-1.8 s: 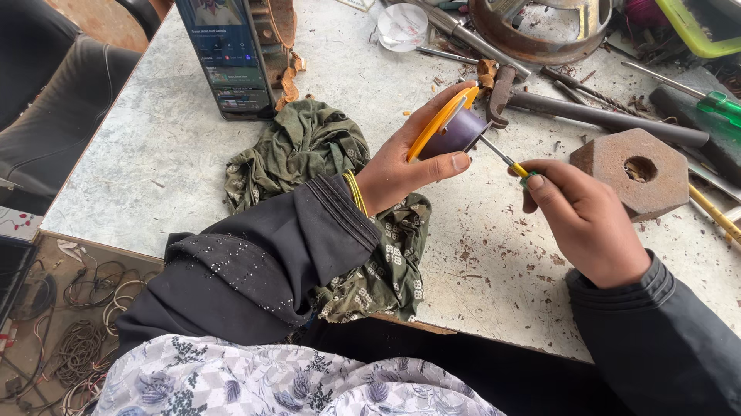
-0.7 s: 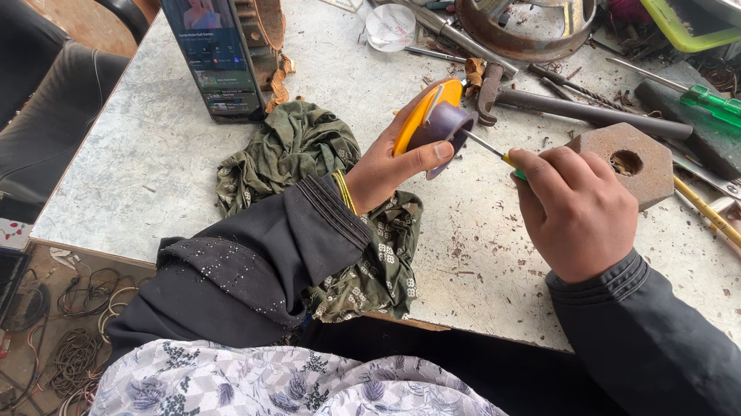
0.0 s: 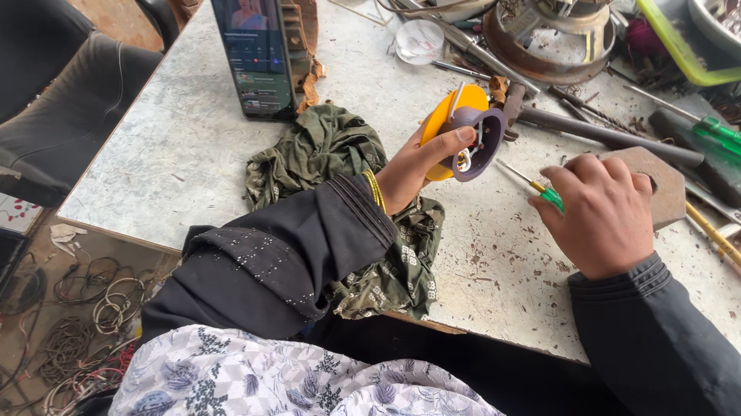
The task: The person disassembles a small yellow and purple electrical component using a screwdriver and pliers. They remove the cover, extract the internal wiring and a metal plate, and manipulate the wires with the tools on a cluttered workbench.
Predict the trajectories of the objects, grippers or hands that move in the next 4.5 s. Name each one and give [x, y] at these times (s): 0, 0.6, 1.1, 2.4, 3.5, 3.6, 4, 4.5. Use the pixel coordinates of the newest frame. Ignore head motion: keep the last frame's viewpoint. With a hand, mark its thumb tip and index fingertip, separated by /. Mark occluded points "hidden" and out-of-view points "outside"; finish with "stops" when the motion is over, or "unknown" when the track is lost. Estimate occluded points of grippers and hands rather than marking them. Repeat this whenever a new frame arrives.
yellow disc with wired terminal block: [452, 125] [458, 138] [466, 137] [465, 136] [468, 135] [467, 133] [467, 133] [456, 122]
purple plastic ring cover: [476, 143] [475, 154] [483, 155] [486, 154] [487, 154] [487, 151] [487, 152] [480, 136]
left hand: [466, 134]/[476, 109] [476, 138]/[492, 123] [477, 132]/[495, 131] [476, 129]/[495, 132] [478, 128]/[499, 131] [477, 127]/[496, 132] [476, 129]/[496, 133] [467, 118]/[492, 121]
right hand: [534, 204]/[547, 179] [496, 153]/[496, 142] [499, 155]/[508, 150] [499, 161]/[512, 154] [498, 154]/[505, 144] [502, 159]/[511, 148] [500, 159]/[510, 145] [520, 151]/[519, 152]

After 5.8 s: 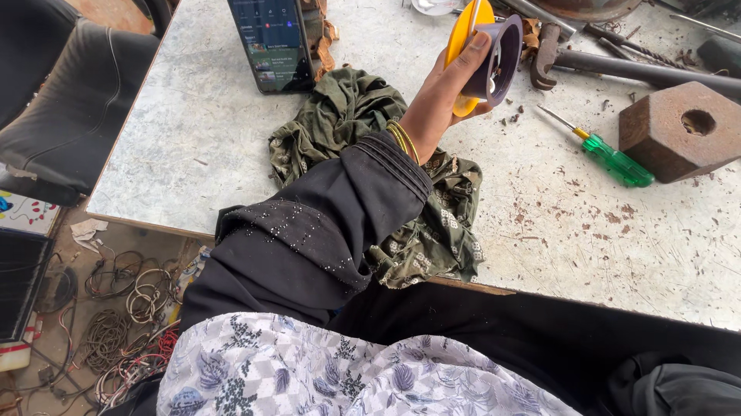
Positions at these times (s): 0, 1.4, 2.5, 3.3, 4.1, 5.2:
yellow disc with wired terminal block: [468, 55] [464, 75] [481, 37] [487, 39] [484, 39] [495, 54]
purple plastic ring cover: [497, 60] [499, 68] [509, 57] [514, 61] [510, 61] [519, 77]
small green screwdriver with yellow collar: [597, 147] [597, 147] [550, 140] [543, 147] [546, 147] [563, 138]
left hand: [480, 43]/[488, 44] [470, 53]/[501, 39] [463, 30]/[490, 28] [472, 37]/[502, 15] [467, 34]/[493, 34] [484, 47]/[510, 32]
right hand: outside/[499, 415] outside [567, 140]/[533, 142] [560, 140]/[523, 141] [564, 139]/[527, 139] [586, 127]/[537, 136]

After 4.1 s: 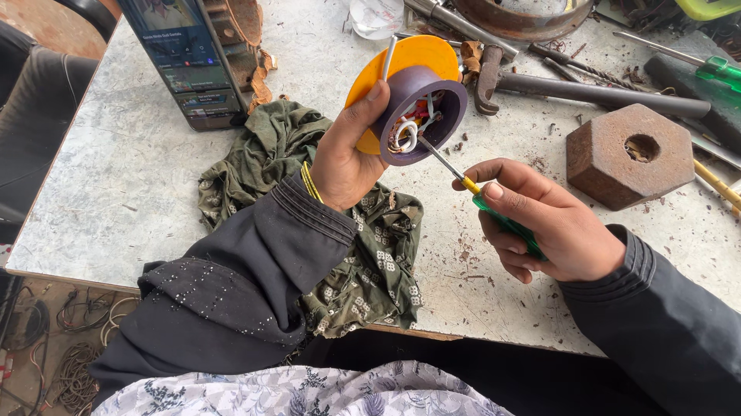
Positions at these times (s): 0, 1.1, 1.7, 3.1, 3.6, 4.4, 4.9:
yellow disc with wired terminal block: [401, 87] [415, 101] [417, 106] [400, 109] [413, 113] [396, 106] [426, 132]
purple plastic ring cover: [420, 116] [433, 131] [437, 132] [471, 153] [556, 94] [625, 54] [630, 62]
small green screwdriver with yellow collar: [479, 196] [491, 191] [494, 184] [502, 207] [591, 130] [623, 109] [570, 168]
left hand: [378, 85]/[412, 79] [395, 100]/[433, 74] [412, 115]/[434, 85] [362, 85]/[424, 74] [392, 101]/[429, 75] [355, 82]/[417, 76] [379, 111]/[454, 101]
right hand: [497, 188]/[462, 185] [513, 180]/[466, 188] [508, 174]/[478, 175] [462, 204]/[503, 125] [553, 125]/[612, 20] [597, 96]/[630, 51] [520, 142]/[531, 129]

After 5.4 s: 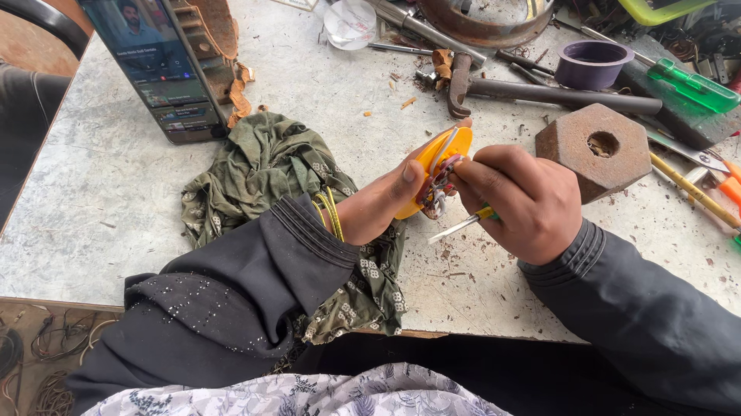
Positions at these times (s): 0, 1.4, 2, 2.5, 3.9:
yellow disc with wired terminal block: [434, 172] [433, 182] [430, 184] [431, 184] [407, 153]
small green screwdriver with yellow collar: [490, 213] [490, 217] [507, 203] [496, 206] [498, 172]
left hand: [406, 169]/[455, 133] [414, 163]/[455, 156] [409, 163]/[461, 173] [414, 172]/[457, 161] [359, 124]/[435, 120]
right hand: [458, 181]/[456, 165] [460, 191]/[456, 172] [470, 195]/[459, 171] [461, 186]/[468, 171] [469, 174]/[482, 141]

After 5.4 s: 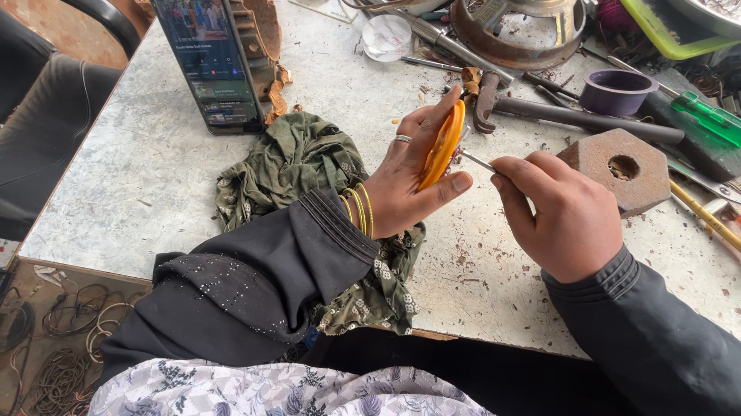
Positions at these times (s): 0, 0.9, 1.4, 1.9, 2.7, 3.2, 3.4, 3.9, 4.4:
yellow disc with wired terminal block: [443, 146] [449, 167] [459, 196] [461, 201] [458, 207] [460, 199] stops
small green screwdriver with yellow collar: [516, 185] [521, 184] [521, 193] [519, 197] [521, 213] [520, 205] [521, 195] [522, 196] [520, 189]
left hand: [471, 182]/[455, 91] [417, 126]/[479, 137] [458, 171]/[492, 168] [463, 178]/[492, 175] [454, 169]/[494, 201] [445, 165]/[489, 191] [441, 154]/[491, 188] [454, 179]/[488, 175] [462, 187]/[489, 167]
right hand: [496, 181]/[494, 170] [502, 176]/[503, 166] [487, 190]/[497, 173] [491, 199]/[498, 182] [496, 218]/[496, 193] [493, 206]/[498, 185] [494, 193]/[501, 178] [491, 196]/[500, 180] [494, 189]/[504, 176]

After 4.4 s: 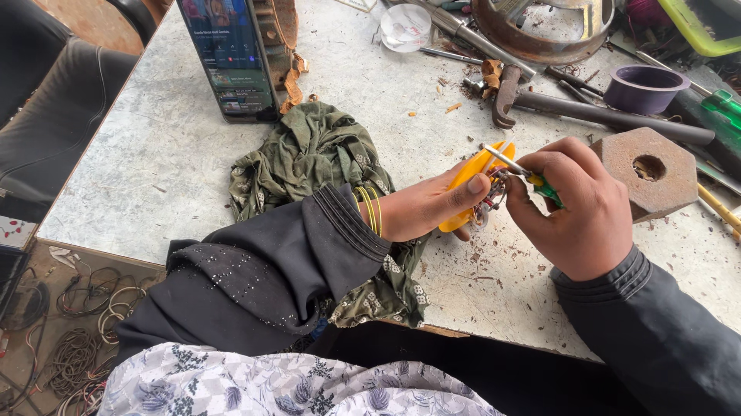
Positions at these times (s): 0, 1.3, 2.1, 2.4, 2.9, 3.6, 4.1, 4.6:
yellow disc with wired terminal block: [477, 187] [461, 150] [474, 161] [476, 147] [454, 139] [449, 141] [454, 142] [447, 132]
small green screwdriver with yellow collar: [540, 184] [522, 200] [530, 189] [517, 200] [545, 178] [525, 205] [524, 211] [535, 234]
left hand: [481, 180]/[507, 160] [431, 106]/[494, 126] [460, 156]/[492, 111] [464, 166]/[492, 111] [459, 135]/[466, 85] [444, 144]/[471, 81] [465, 158]/[467, 83] [458, 149]/[463, 70]
right hand: [513, 183]/[524, 170] [489, 204]/[493, 165] [497, 191]/[499, 173] [478, 216]/[490, 189] [503, 180]/[524, 176] [484, 211]/[493, 165] [498, 209]/[503, 196] [490, 219]/[489, 194]

